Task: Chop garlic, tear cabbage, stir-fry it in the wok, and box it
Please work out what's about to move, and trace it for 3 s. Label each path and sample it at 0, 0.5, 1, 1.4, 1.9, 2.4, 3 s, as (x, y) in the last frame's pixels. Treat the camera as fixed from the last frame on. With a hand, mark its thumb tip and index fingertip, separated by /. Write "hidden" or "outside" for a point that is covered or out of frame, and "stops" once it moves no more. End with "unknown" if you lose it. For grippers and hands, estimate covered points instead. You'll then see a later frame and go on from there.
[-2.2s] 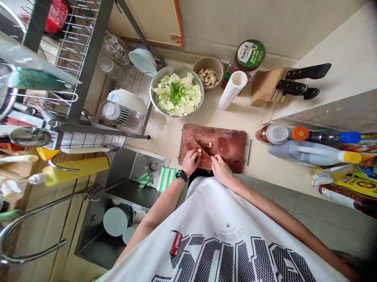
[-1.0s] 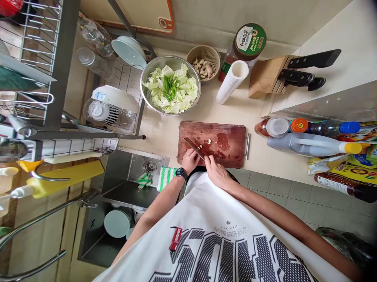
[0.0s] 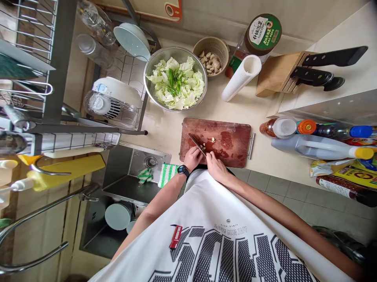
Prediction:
steel cleaver with black handle: (199, 146) (198, 146) (196, 147) (200, 146) (197, 147) (206, 146) (214, 145)
left hand: (202, 152)/(204, 151) (202, 153)/(203, 151) (202, 153)/(203, 153) (201, 154)/(204, 153) (202, 154)/(204, 152) (201, 152)/(203, 152) (206, 149)/(203, 142)
right hand: (211, 161)/(207, 157) (210, 161)/(206, 160) (209, 164)/(204, 156) (210, 163)/(206, 155) (209, 162)/(204, 157) (215, 163)/(210, 155) (218, 159)/(216, 157)

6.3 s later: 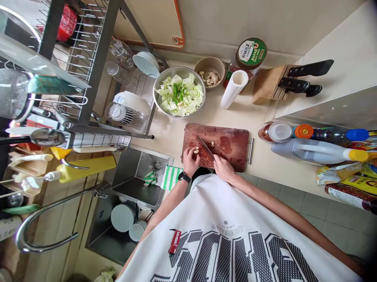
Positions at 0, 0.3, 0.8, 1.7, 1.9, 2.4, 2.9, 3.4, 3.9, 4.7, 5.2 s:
steel cleaver with black handle: (207, 148) (205, 149) (206, 149) (206, 150) (201, 151) (199, 152) (199, 152) (198, 153) (202, 150) (200, 151) (206, 160)
garlic clove: (196, 150) (196, 149) (201, 153) (202, 152) (202, 152) (203, 152) (202, 153) (202, 154) (202, 153) (203, 155) (206, 153)
left hand: (197, 154)/(197, 148) (198, 149)/(199, 147) (202, 156)/(203, 151) (202, 157)/(205, 155) (202, 157)/(205, 157) (202, 157)/(204, 158) (202, 157)/(204, 158) (202, 157)/(204, 159) (202, 157)/(204, 158) (200, 158)/(202, 159) (201, 162)/(203, 165)
right hand: (215, 162)/(212, 158) (213, 162)/(211, 158) (215, 162)/(212, 158) (216, 163)/(212, 158) (214, 166)/(209, 159) (211, 164)/(208, 161) (211, 165)/(207, 162) (211, 167)/(207, 161) (212, 165)/(208, 159) (210, 164)/(207, 160) (213, 167)/(208, 165)

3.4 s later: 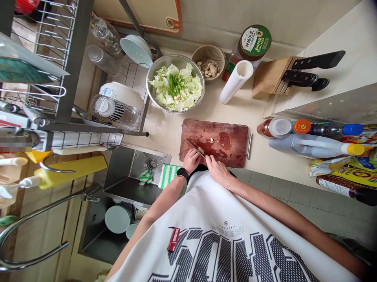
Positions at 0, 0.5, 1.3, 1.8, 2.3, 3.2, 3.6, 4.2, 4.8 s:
steel cleaver with black handle: (197, 150) (201, 147) (199, 148) (206, 159) (211, 160) (227, 161) (218, 159) (197, 111) (228, 141)
garlic clove: (200, 150) (201, 150) (202, 151) (206, 149) (203, 145) (207, 148) (206, 146) (186, 88) (179, 90)
left hand: (201, 154)/(203, 155) (201, 154)/(203, 155) (199, 155)/(201, 156) (200, 159)/(203, 162) (203, 155)/(209, 156) (210, 150)/(207, 147) (207, 147)/(207, 148) (185, 88)/(186, 92) (167, 106)/(162, 107)
right hand: (211, 164)/(206, 158) (212, 162)/(208, 156) (210, 161)/(206, 157) (213, 164)/(208, 162) (215, 167)/(210, 165) (230, 169)/(230, 172) (218, 170)/(220, 172) (192, 121)/(196, 123) (235, 152)/(234, 146)

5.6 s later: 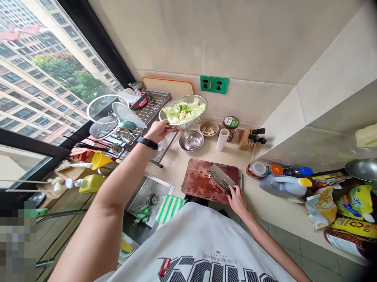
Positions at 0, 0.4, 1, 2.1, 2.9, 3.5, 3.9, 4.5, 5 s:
metal colander of cabbage and green pepper: (183, 112) (183, 112) (189, 137) stops
left hand: (170, 123)/(170, 120) (171, 122)/(171, 120) (185, 147)/(182, 146) (142, 269)/(142, 279) outside outside outside outside outside
right hand: (230, 194)/(228, 186) (235, 196)/(233, 188) (239, 199)/(239, 191) unknown

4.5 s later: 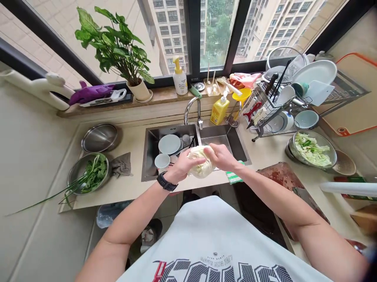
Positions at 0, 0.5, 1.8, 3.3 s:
pale chunk of cabbage: (201, 161) (201, 143) (336, 137) (340, 139)
left hand: (206, 158)/(204, 151) (200, 146)/(201, 141) (329, 139)/(315, 132) (335, 141)/(323, 135)
right hand: (203, 147)/(210, 156) (201, 133)/(209, 143) (339, 138)/(323, 143) (334, 134)/(328, 139)

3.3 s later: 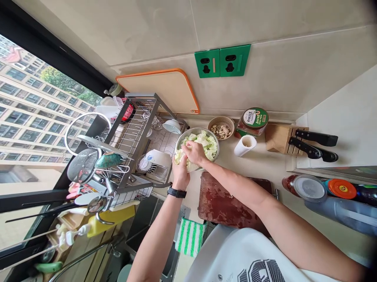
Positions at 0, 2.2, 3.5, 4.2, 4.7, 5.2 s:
pale chunk of cabbage: (183, 157) (184, 154) (190, 154) (183, 149) (186, 147) (188, 151)
left hand: (188, 153)/(182, 150) (185, 158)/(176, 150) (188, 159)/(184, 147) (185, 154)/(175, 147) (184, 148)/(185, 145) (185, 147)/(190, 148)
right hand: (183, 145)/(186, 151) (191, 142)/(193, 148) (195, 128)/(195, 137) (186, 143)/(187, 138) (185, 146)/(187, 149) (188, 147)/(194, 153)

